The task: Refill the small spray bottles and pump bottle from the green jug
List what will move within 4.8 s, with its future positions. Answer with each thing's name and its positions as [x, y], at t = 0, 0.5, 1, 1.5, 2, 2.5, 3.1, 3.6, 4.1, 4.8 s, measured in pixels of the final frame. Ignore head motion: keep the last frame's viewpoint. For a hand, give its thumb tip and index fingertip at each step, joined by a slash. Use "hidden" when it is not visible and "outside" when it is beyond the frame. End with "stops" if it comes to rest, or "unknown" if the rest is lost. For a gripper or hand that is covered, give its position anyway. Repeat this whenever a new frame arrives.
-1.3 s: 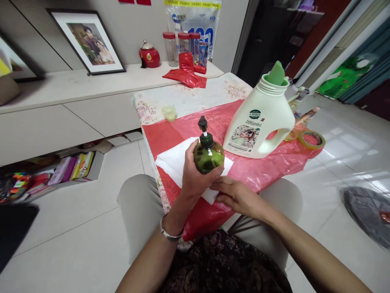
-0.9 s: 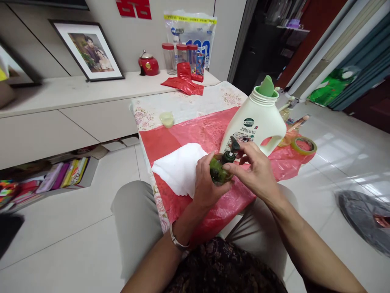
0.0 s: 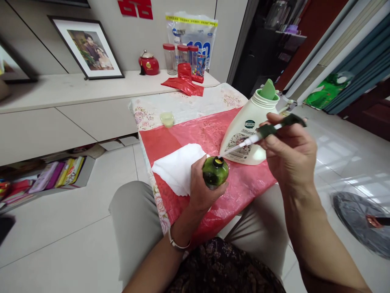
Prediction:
round dark green translucent bottle: [215, 172] [199, 177] [205, 180] [207, 178] [209, 183] [211, 185] [215, 189] [212, 188] [212, 188] [220, 199]
dark green pump head with white tube: [266, 132] [247, 156] [251, 156] [275, 142] [233, 145] [225, 151] [238, 118] [211, 157] [211, 158] [245, 116]
left hand: [226, 182]/[206, 156] [212, 184]/[184, 162] [218, 188]/[194, 164] [203, 181]/[198, 164] [201, 180]/[208, 168] [201, 181]/[210, 170] [209, 190]/[212, 170] [206, 185]/[212, 170] [204, 184]/[211, 170] [219, 214]/[219, 178]
right hand: [264, 138]/[273, 116] [244, 160]/[250, 150] [250, 157]/[253, 154] [276, 141]/[275, 135] [235, 144]/[235, 143] [224, 149]/[225, 149] [237, 114]/[242, 119] [207, 162]/[212, 158] [207, 161]/[212, 158] [242, 120]/[249, 107]

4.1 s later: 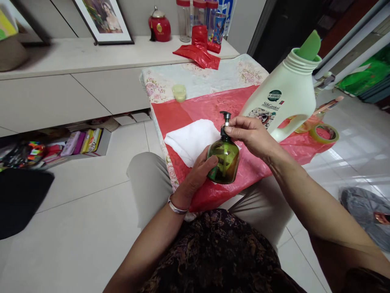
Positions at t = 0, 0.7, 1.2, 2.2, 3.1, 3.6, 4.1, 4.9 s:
round dark green translucent bottle: [222, 161] [231, 171] [227, 187] [220, 154] [231, 160] [226, 156] stops
dark green pump head with white tube: [226, 130] [279, 72] [231, 141] [226, 138] stops
pale green detergent jug: [282, 99] [282, 99] [282, 99] [282, 99] [297, 94] [323, 120] [311, 132] [301, 135]
left hand: [216, 155]/[223, 145] [229, 183]/[231, 152] [224, 210]/[230, 166] [227, 166]/[212, 137] [240, 177]/[226, 144] [237, 171]/[220, 142] stops
right hand: [222, 131]/[226, 131] [275, 76]/[287, 60] [230, 137]/[230, 143] [316, 118]/[323, 109] [308, 110]/[316, 109] [361, 111]/[362, 105] [340, 121]/[335, 111] [335, 128]/[329, 111]

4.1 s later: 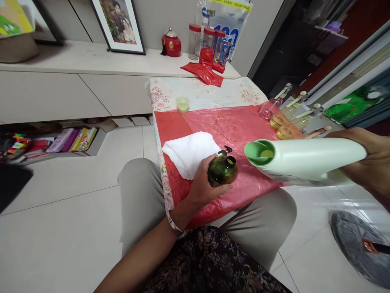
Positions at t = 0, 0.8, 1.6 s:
pale green detergent jug: [305, 160] [297, 161] [297, 159]

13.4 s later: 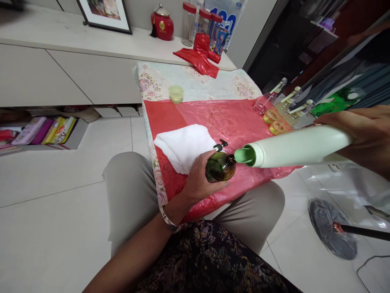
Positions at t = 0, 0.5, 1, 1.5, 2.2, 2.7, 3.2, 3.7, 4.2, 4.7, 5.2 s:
round dark green translucent bottle: [220, 167] [220, 167] [220, 167] [219, 167] [215, 166] [213, 165] [211, 163] [201, 160] [199, 164] [213, 165] [214, 167]
dark green pump head with white tube: [219, 146] [219, 146] [219, 146] [219, 146] [219, 146] [219, 146] [219, 146] [219, 146] [222, 143] [230, 144] [247, 145]
pale green detergent jug: [294, 148] [292, 149] [291, 150] [290, 150] [298, 121] [290, 119] [282, 117] [275, 115] stops
left hand: [228, 183]/[217, 152] [228, 183]/[217, 152] [229, 184]/[218, 152] [228, 184]/[217, 152] [223, 180]/[210, 150] [221, 178]/[204, 148] [220, 177]/[200, 146] [211, 174]/[188, 144] [210, 178]/[188, 147] [223, 179]/[205, 149] [224, 181]/[208, 152]

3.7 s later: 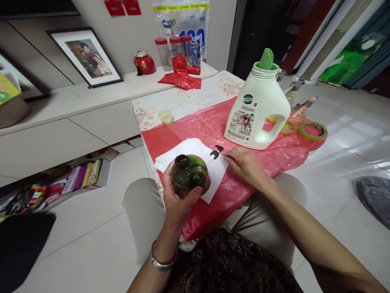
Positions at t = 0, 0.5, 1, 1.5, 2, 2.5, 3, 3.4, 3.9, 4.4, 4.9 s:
round dark green translucent bottle: [190, 175] [190, 179] [208, 175] stops
dark green pump head with white tube: [215, 154] [217, 149] [219, 150] [221, 152] [217, 162] [218, 164] [221, 161] [218, 163] stops
left hand: [200, 187]/[177, 162] [202, 190]/[179, 165] [219, 187]/[197, 162] [222, 188]/[200, 163] stops
right hand: [227, 157]/[223, 157] [212, 151]/[213, 150] unknown

